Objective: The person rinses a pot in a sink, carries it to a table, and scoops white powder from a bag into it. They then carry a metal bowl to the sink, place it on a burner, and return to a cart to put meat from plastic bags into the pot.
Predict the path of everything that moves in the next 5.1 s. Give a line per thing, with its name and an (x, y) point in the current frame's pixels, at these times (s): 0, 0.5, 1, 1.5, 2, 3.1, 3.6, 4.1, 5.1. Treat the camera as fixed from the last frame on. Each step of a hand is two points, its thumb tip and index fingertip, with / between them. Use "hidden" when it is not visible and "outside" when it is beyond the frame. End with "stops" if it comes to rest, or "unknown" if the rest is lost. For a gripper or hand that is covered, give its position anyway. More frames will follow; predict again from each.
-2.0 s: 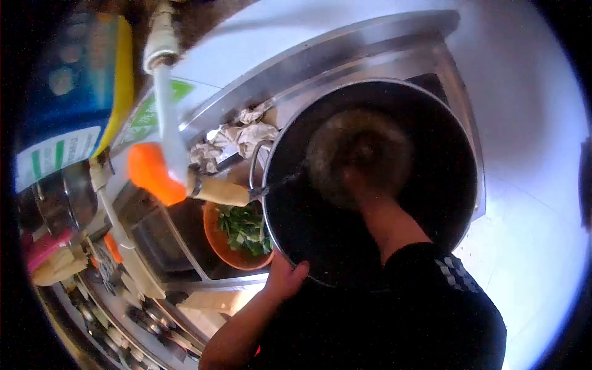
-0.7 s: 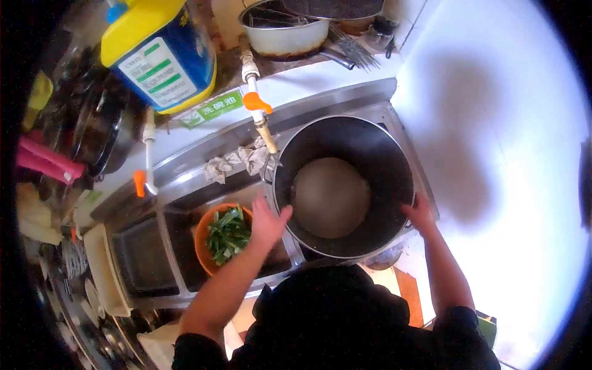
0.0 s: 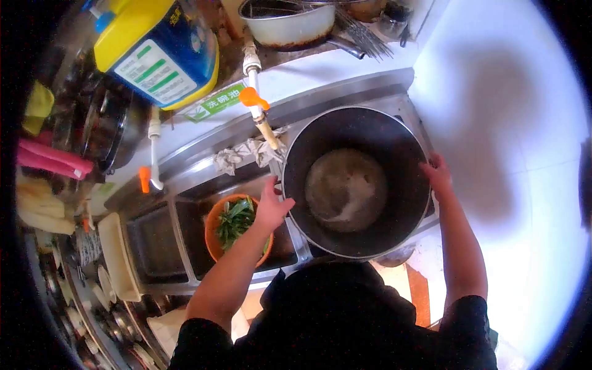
left hand: (291, 199)/(275, 178) (294, 224)/(274, 206) (300, 226)/(288, 231) (293, 215)/(283, 215) (295, 215)/(287, 222) (294, 211)/(285, 213) (308, 232)/(302, 237) (288, 211)/(284, 208) (298, 216)/(291, 217)
right hand: (421, 164)/(430, 154) (415, 213)/(421, 203) (421, 192)/(422, 184) (410, 225)/(424, 205) (422, 198)/(426, 179) (413, 220)/(421, 205) (423, 199)/(423, 183) (417, 211)/(419, 195) (427, 188)/(431, 174)

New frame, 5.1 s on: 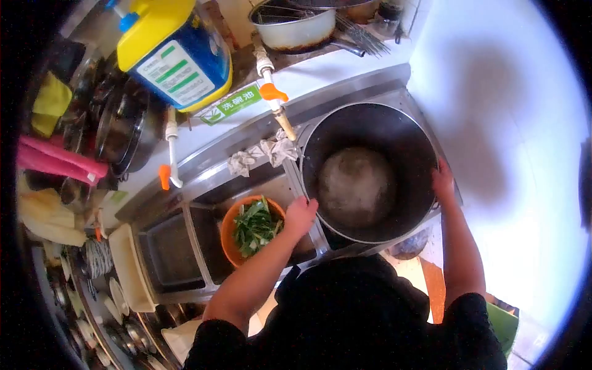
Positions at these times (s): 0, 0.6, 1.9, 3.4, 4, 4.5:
left hand: (317, 205)/(309, 207) (308, 191)/(301, 195) (303, 188)/(294, 181) (305, 189)/(298, 186) (317, 212)/(306, 212) (305, 192)/(298, 186)
right hand: (434, 170)/(436, 158) (431, 196)/(443, 183) (428, 192)/(433, 175) (426, 199)/(426, 189) (429, 176)/(429, 165) (423, 199)/(425, 188)

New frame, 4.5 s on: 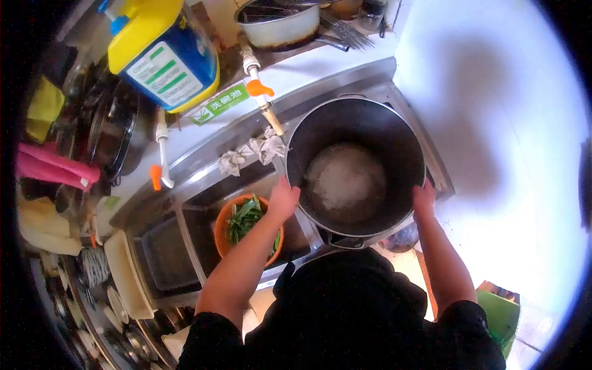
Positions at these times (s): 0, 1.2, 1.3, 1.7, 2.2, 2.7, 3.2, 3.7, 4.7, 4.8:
large metal stockpot: (355, 168) (356, 168) (355, 168) (355, 167) (355, 159) (357, 134) (370, 162) (401, 219) (408, 226) (408, 227)
left hand: (295, 186)/(288, 182) (305, 205)/(299, 208) (308, 209)/(303, 212) (293, 183)/(288, 184) (295, 183)/(297, 180) (286, 170)/(285, 165) (309, 184)/(308, 182) (353, 220)/(351, 220) (361, 219)/(361, 222) (361, 219)/(361, 222)
right hand: (414, 188)/(416, 178) (419, 172)/(418, 160) (418, 169)/(415, 158) (416, 183)/(421, 177) (418, 177)/(418, 183) (457, 135)/(447, 137) (520, 148)/(516, 166) (500, 189)/(492, 203) (483, 156)/(480, 170) (478, 150)/(476, 164)

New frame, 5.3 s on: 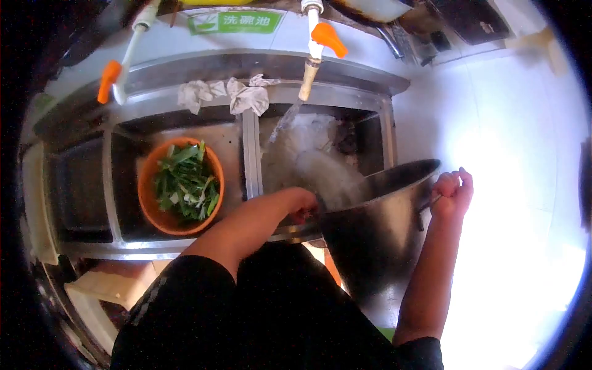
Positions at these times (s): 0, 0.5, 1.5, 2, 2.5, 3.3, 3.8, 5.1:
large metal stockpot: (377, 236) (372, 215) (364, 201) (335, 174) (318, 163) (364, 149) (360, 142) (368, 162)
left hand: (316, 214)/(313, 215) (312, 204)/(307, 208) (308, 193)/(310, 199) (256, 171)/(262, 174) (230, 174)/(228, 169) (266, 142)/(266, 132) (257, 144)/(260, 132) (249, 160)/(244, 150)
right hand: (461, 169)/(457, 186) (437, 131)/(436, 145) (454, 159)/(449, 179) (515, 203)/(506, 223) (476, 207)/(464, 212) (452, 263)/(464, 216) (465, 218)/(457, 224) (474, 219)/(459, 203)

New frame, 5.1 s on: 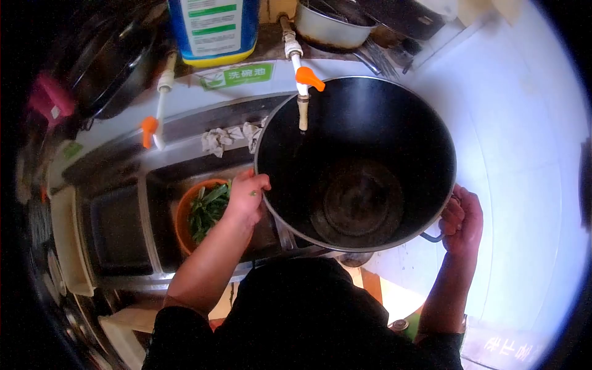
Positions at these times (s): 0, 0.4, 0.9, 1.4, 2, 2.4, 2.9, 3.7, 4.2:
large metal stockpot: (355, 165) (357, 170) (436, 258) (463, 283) (444, 294) (419, 261) (377, 233) (407, 258) (421, 303)
left hand: (268, 181)/(263, 174) (268, 185)/(266, 180) (360, 235)/(362, 228) (401, 266)/(407, 258) (361, 287)/(364, 273) (339, 261)/(345, 257) (339, 256)/(338, 260) (351, 266)/(349, 268) (399, 226)/(385, 207)
right hand: (465, 190)/(448, 181) (474, 195)/(457, 179) (504, 316)/(501, 303) (487, 333)/(489, 319) (493, 330)/(493, 309) (501, 307)/(499, 274) (402, 178)/(396, 163) (486, 261)/(479, 241) (469, 354)/(464, 340)

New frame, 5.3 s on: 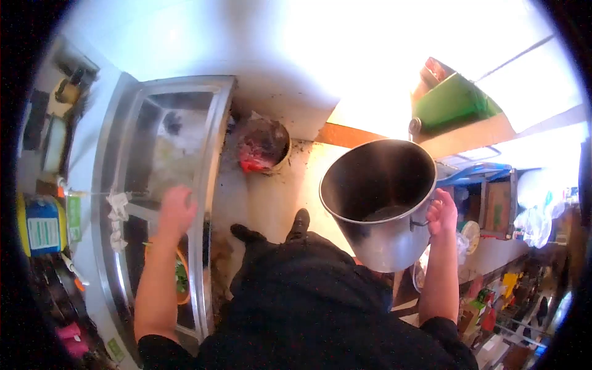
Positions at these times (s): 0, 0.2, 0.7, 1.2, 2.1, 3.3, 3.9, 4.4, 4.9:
large metal stockpot: (379, 202) (401, 198) (439, 198) (418, 185) (418, 191) (447, 294) (401, 346) (397, 342) (400, 360)
left hand: (193, 203)/(187, 191) (281, 202)/(273, 195) (355, 201)/(360, 196) (323, 191)/(330, 184) (309, 196)/(314, 186) (272, 213)/(275, 207) (358, 261)/(361, 255) (401, 249)/(401, 242) (435, 230)/(434, 226)
right hand: (442, 192)/(439, 192) (470, 192)/(463, 186) (526, 234)/(512, 217) (515, 228)/(502, 212) (521, 242)/(509, 226) (486, 355)/(484, 335) outside (388, 367)/(384, 369) outside

